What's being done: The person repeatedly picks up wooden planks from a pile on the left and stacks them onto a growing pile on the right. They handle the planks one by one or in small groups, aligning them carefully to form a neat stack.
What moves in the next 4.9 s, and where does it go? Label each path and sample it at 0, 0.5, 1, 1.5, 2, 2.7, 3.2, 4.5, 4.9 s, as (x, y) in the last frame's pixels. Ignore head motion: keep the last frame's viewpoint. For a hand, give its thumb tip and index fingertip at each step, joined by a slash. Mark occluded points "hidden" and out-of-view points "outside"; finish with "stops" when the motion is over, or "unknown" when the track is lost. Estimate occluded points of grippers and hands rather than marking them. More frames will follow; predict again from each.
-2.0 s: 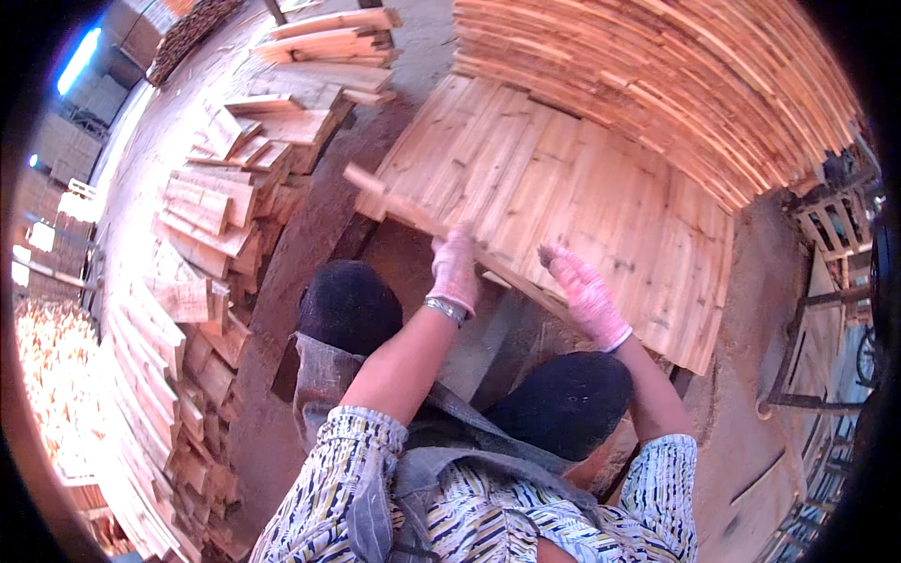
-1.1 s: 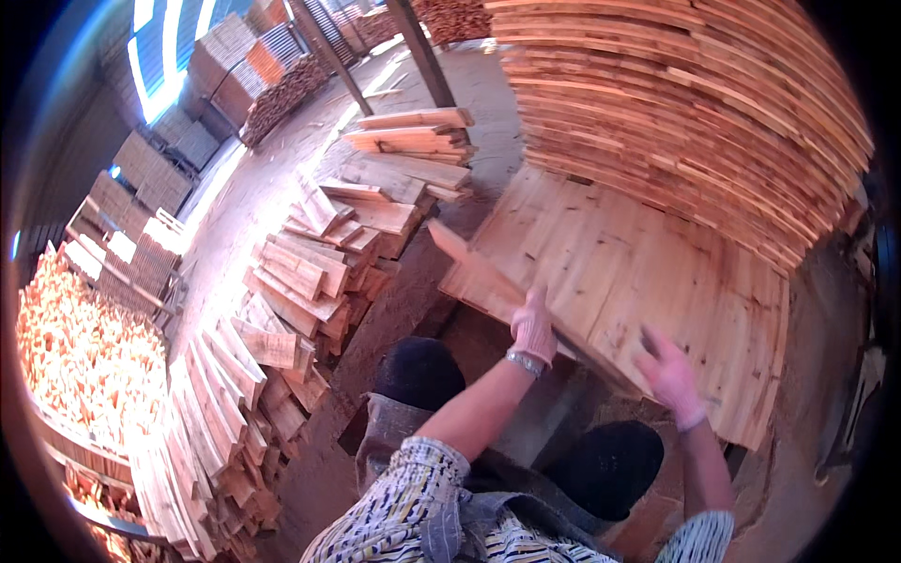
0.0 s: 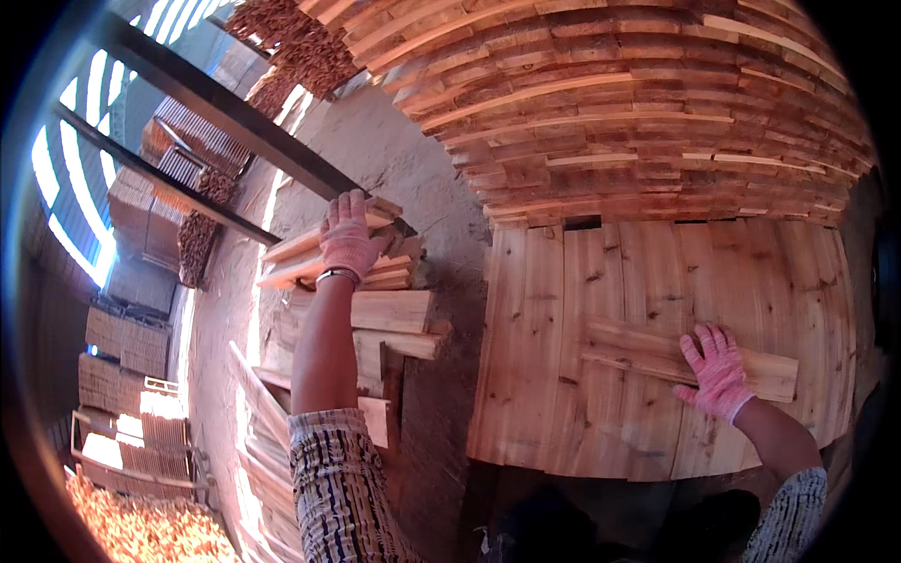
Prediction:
short wooden plank: (687, 359) (695, 359) (750, 316) (770, 370) (768, 361) (789, 270) (781, 244) (763, 224) (763, 224)
wooden plank: (324, 234) (319, 255) (552, 364) (624, 381) (611, 273) (602, 258) (597, 246) (592, 228) (592, 228)
wooden plank: hidden (328, 268) (540, 365) (582, 404) (590, 371) stops
wooden plank: hidden hidden hidden hidden hidden hidden hidden (263, 408) (257, 483)
left hand: (385, 235)/(357, 192) (366, 263)/(365, 249) (690, 437)/(696, 419) (615, 433)/(651, 368) (629, 310)/(630, 247) (628, 287)/(622, 223) (638, 274)/(619, 219) (299, 418)/(288, 413) (285, 473)/(285, 482)
right hand: (677, 394)/(686, 338) (684, 395)/(691, 345) (756, 366)/(770, 314) (777, 409)/(791, 361) (776, 414)/(791, 364) (806, 289)/(790, 242) (768, 274)/(765, 227) (638, 429)/(628, 377) (650, 425)/(635, 375)

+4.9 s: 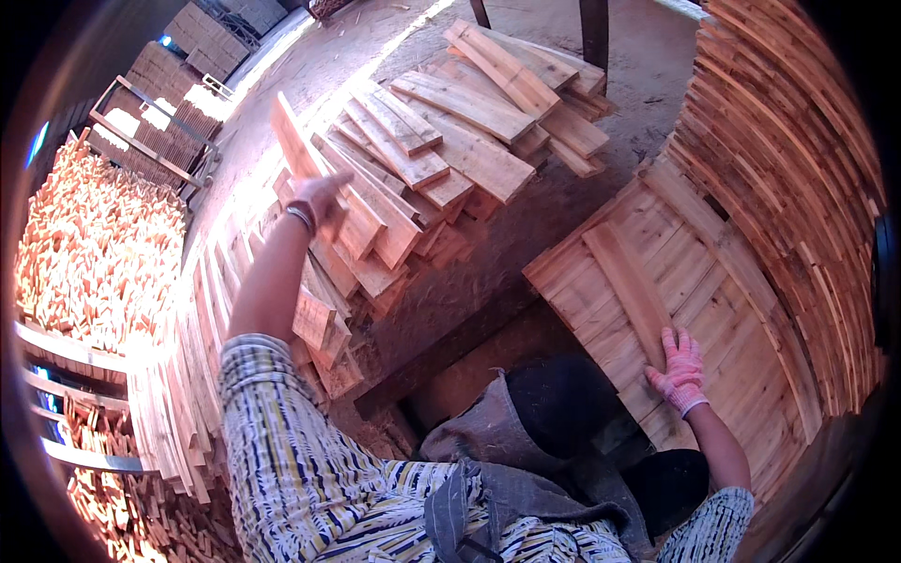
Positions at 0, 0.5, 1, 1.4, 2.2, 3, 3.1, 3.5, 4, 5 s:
wooden plank: (636, 303) (636, 303) (636, 303) (636, 303) (667, 224) (684, 232) (701, 249) (810, 287) (713, 439) (720, 479)
wooden plank: (310, 169) (326, 191) (340, 205) (339, 207) (440, 194) (676, 147) (683, 163) (741, 188) (605, 342) (610, 335)
left hand: (351, 175)/(334, 187) (383, 186)/(338, 199) (399, 198)/(371, 202) (393, 205)/(347, 202) (422, 276)/(436, 230) (704, 322)/(718, 254) (706, 331)/(725, 268) (707, 322)/(729, 254) (604, 354)/(639, 334) (596, 329)/(610, 312)
right hand: (649, 375)/(669, 330) (649, 377)/(669, 331) (648, 374)/(666, 326) (649, 377)/(667, 329) (689, 339)/(716, 263) (661, 347)/(728, 289) (669, 358)/(735, 294) (765, 373)/(813, 322) (696, 488)/(740, 453) (707, 507)/(740, 465)

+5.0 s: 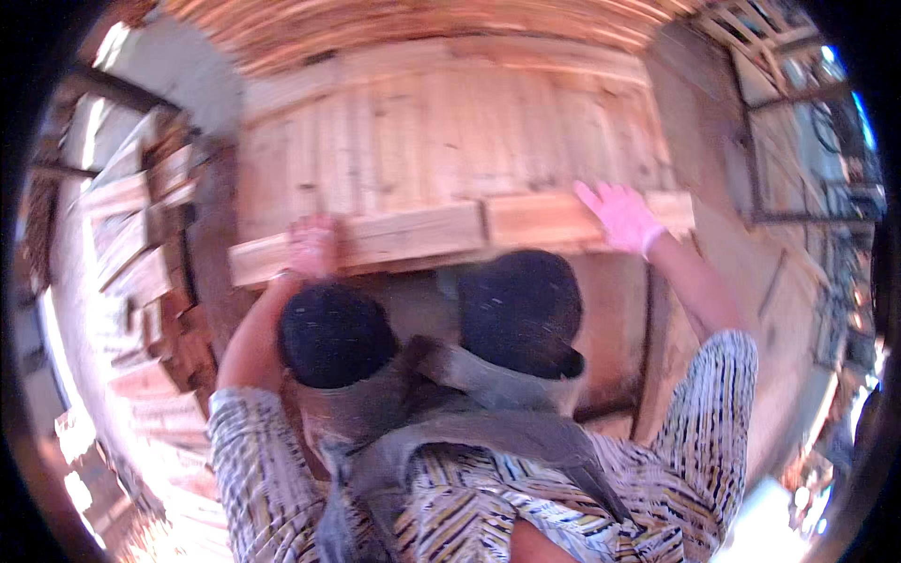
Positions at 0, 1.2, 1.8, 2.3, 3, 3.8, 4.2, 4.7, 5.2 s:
wooden plank: (584, 218) (615, 222) stops
wooden plank: (359, 239) (358, 263) stops
wooden plank: hidden hidden hidden hidden (149, 227) (307, 164) (296, 184) (269, 182) (264, 180)
wooden plank: hidden hidden hidden hidden (200, 198) (384, 188) (384, 188) (306, 176) (299, 173)
wooden plank: hidden hidden hidden (126, 145) (202, 175) (415, 153) (430, 156) (357, 168) (337, 164)
left hand: (336, 253)/(333, 229) (132, 211)/(114, 209) (142, 212)/(123, 217) (101, 243)/(112, 235) (172, 196)/(195, 175) (326, 124)/(323, 128) (319, 177)/(286, 158) (282, 169)/(261, 153) (268, 165)/(248, 159)
right hand: (608, 246)/(590, 188) (225, 100)/(234, 104) (188, 107)/(190, 122) (122, 147)/(141, 125) (228, 251)/(200, 252) (434, 212)/(441, 172) (409, 177)/(441, 131) (343, 183)/(352, 152) (328, 184)/(351, 141)

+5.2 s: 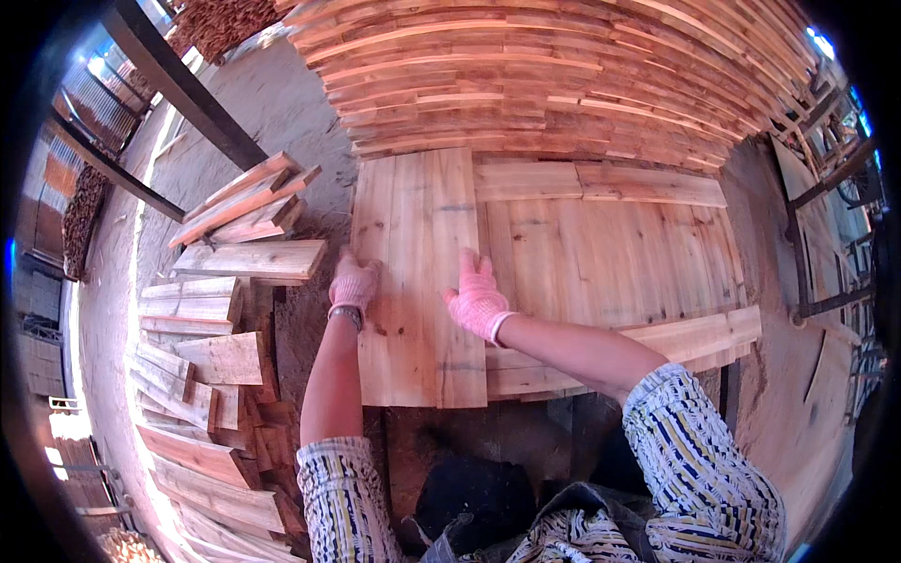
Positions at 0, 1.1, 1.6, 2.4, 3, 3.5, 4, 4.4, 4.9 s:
wooden plank: (415, 279) (395, 274) stops
wooden plank: (458, 274) (438, 276) stops
wooden plank: hidden (232, 211) (214, 246) (227, 276) (491, 268) (608, 254) (530, 256) (491, 277) (479, 282)
wooden plank: hidden (270, 228) (274, 245) (295, 302) (561, 384) (615, 343) (528, 295) stops
wooden plank: hidden (243, 186) (213, 224) (242, 256) (552, 271) (657, 260) (666, 256) (601, 270) (573, 286)
left hand: (376, 263)/(349, 251) (402, 267)/(374, 242) (372, 282)/(353, 260) (223, 327)/(258, 283) (535, 356)/(541, 350) (618, 328)/(615, 314) (551, 319)/(518, 283) (530, 307)/(482, 267) (519, 321)/(493, 278)
right hand: (449, 295)/(472, 252) (286, 164)/(313, 142) (241, 216)/(254, 213) (263, 262)/(285, 251) (624, 407)/(617, 328) (681, 344)/(686, 306) (652, 277)/(673, 246) (587, 285)/(618, 251) (563, 296)/(585, 265)

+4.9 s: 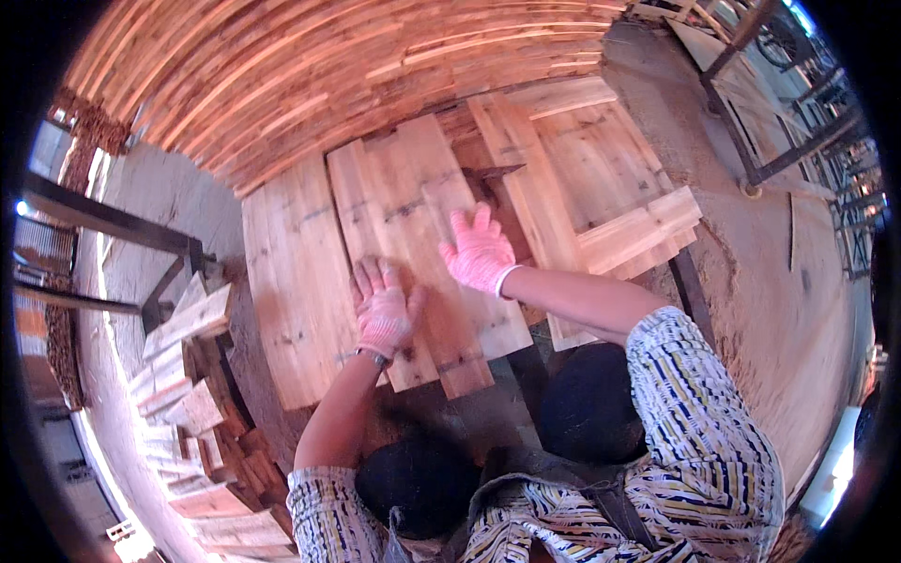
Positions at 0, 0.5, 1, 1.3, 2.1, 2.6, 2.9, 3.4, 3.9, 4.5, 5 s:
wooden plank: (532, 211) (536, 207) (552, 202) (585, 176) (505, 213) (514, 206) (515, 196) (491, 204) stops
wooden plank: hidden hidden hidden hidden (192, 326) (192, 326) (192, 326) (192, 326) (190, 327) (160, 341) (174, 368)
wooden plank: hidden hidden hidden hidden hidden hidden hidden (158, 372) (158, 372) (158, 372) (196, 351)
wooden plank: hidden hidden hidden hidden hidden hidden hidden (160, 387) (160, 387) (160, 387) (195, 367)
left hand: (417, 290)/(379, 260) (495, 280)/(489, 243) (467, 265)/(463, 227) (432, 256)/(407, 211) (440, 263)/(404, 226) (277, 309)/(266, 317) (287, 308)/(278, 317) (294, 324)/(270, 319) (163, 374)/(154, 395) (160, 381)/(153, 401) (167, 370)/(158, 385)
right hand: (447, 252)/(462, 213) (520, 228)/(541, 177) (538, 212)/(550, 166) (563, 188)/(579, 136) (518, 213)/(531, 181) (526, 193)/(544, 164) (530, 189)/(547, 157) (496, 204)/(497, 158) (225, 328)/(197, 310) (166, 336)/(174, 327) (173, 370)/(189, 344)

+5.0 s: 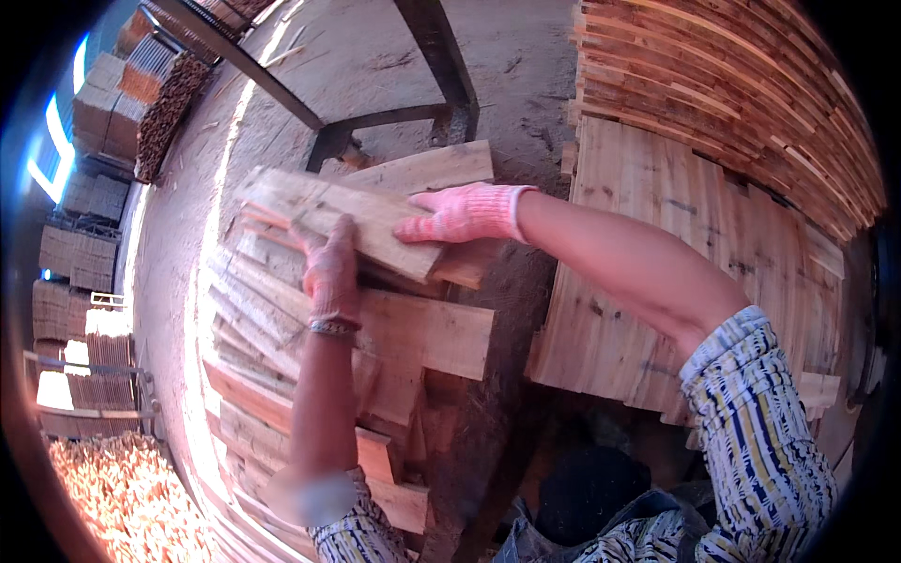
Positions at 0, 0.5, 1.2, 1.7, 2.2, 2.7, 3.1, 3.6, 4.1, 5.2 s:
wooden plank: (352, 222) (644, 264) (748, 313) (812, 334) stops
wooden plank: (473, 242) (624, 278) (725, 307) (723, 295) (730, 295) (787, 322) (833, 333) (830, 348) stops
wooden plank: (461, 264) (615, 299) (722, 314) (722, 303) (730, 306) (774, 341) (722, 309) (743, 321) (853, 345) (847, 363)
wooden plank: hidden hidden hidden (744, 366) (758, 353) (758, 353) (698, 336) (728, 328) (735, 318) (788, 452)
left hand: (345, 220)/(302, 225) (659, 276)/(592, 220) (733, 294)/(695, 251) (725, 309)/(685, 261) (731, 300)/(697, 268) (776, 303)/(762, 276) (725, 300)/(693, 251) (749, 307)/(723, 258) (755, 284)/(721, 238) (765, 373)/(767, 331)
right hand: (397, 238)/(416, 212) (693, 339)/(672, 303) (747, 335)/(762, 293) (803, 340)/(818, 321) (802, 357)/(813, 338) (789, 327)/(771, 291) (823, 344)/(830, 323) (818, 339)/(820, 318) (839, 352)/(847, 330) (814, 435)/(802, 429)

